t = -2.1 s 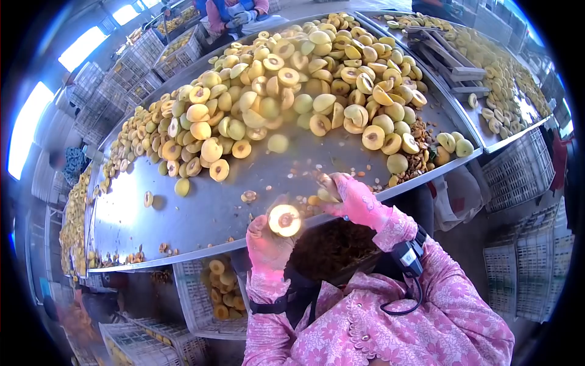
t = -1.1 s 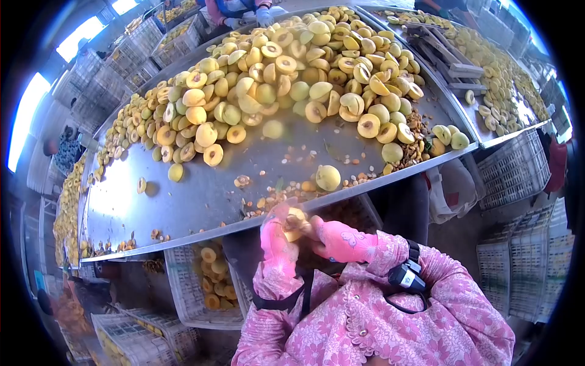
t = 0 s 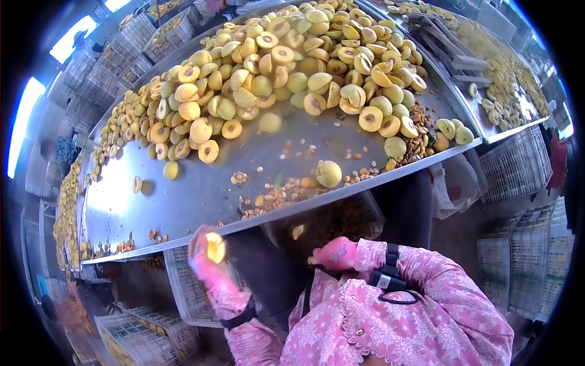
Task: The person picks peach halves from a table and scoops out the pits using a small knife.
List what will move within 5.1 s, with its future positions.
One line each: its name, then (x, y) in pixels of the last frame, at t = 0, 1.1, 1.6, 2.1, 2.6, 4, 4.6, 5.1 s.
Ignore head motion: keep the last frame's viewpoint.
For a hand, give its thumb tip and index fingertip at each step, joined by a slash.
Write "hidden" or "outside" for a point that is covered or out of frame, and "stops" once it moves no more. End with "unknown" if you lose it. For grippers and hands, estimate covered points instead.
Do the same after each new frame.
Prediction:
small pitting knife: (313, 261) (335, 220) (330, 222) (324, 225) (317, 214) (326, 234) (324, 244) (326, 251)
yellow-green peach half: (329, 173) (309, 211) (313, 219) (314, 221) (304, 219) (316, 224) (313, 226) (318, 231)
left hand: (208, 233)/(206, 224) (294, 187)/(314, 184) (300, 200)/(313, 191) (311, 205)/(310, 199) (292, 205)/(298, 193) (305, 210)/(307, 203) (305, 213)/(307, 207) (307, 218)/(311, 212)
right hand: (315, 262)/(318, 257) (344, 225)/(342, 225) (333, 233)/(338, 226) (329, 230)/(337, 232) (317, 234)/(319, 216) (329, 234)/(327, 244) (325, 259)/(329, 261) (333, 264)/(338, 267)

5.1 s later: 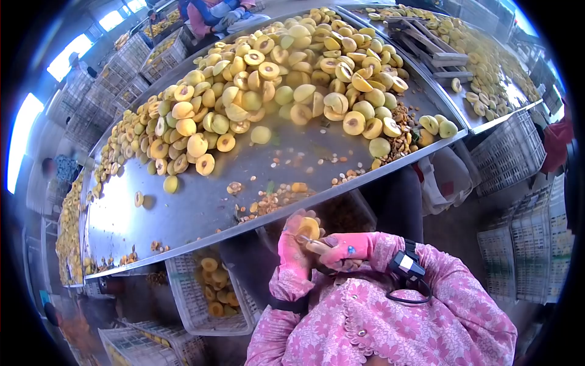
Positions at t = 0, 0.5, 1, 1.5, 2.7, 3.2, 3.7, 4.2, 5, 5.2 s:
small pitting knife: (315, 246) (320, 249) (316, 234) (296, 213) (307, 242) (309, 243) (323, 228) (308, 197) (311, 213) (313, 223)
yellow peach half: (206, 164) (206, 164) (220, 159) (268, 202) (276, 216) hidden hidden hidden hidden hidden
yellow peach half: (226, 143) (226, 143) (226, 143) (226, 143) (226, 143) (226, 143) (239, 149) (286, 184) (303, 198) (299, 201)
left hand: (296, 217)/(301, 212) (179, 221)/(176, 216) (222, 158)/(218, 156) (251, 191)/(267, 182) (257, 202)/(270, 197) (204, 161)/(198, 161) (240, 144)/(237, 142) (273, 172)/(287, 169) (292, 183)/(296, 180) (283, 186)/(289, 182)
right hand: (322, 258)/(328, 261) (321, 252)/(329, 254) (321, 242)/(326, 236) (301, 232)/(301, 217) (319, 258)/(315, 259) (314, 239)/(321, 251) (329, 239)/(335, 233) (310, 215)/(310, 202) (311, 220)/(314, 228) (317, 236)/(321, 238)

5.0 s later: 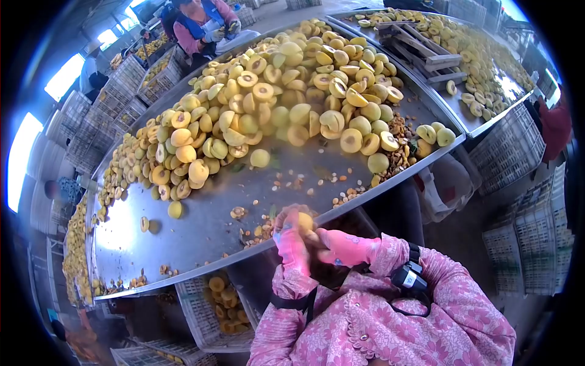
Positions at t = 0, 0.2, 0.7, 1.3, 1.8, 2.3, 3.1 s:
small pitting knife: (313, 238) (315, 248) (325, 257) (331, 235) (308, 225) (308, 229) (304, 238)
yellow-green peach half: (261, 158) (261, 158) (261, 158) (262, 164) (285, 216) (295, 226) (297, 229)
left hand: (293, 209)/(296, 205) (284, 214)/(290, 208) (217, 207)/(213, 200) (251, 163)/(259, 151) (275, 204)/(281, 195) (279, 212)/(287, 203) (283, 214)/(287, 213)
right hand: (313, 245)/(316, 252) (320, 260)/(323, 262) (330, 251)/(339, 268) (335, 245)/(338, 240) (315, 238)/(314, 234) (306, 245)/(312, 243) (313, 253)/(310, 251)

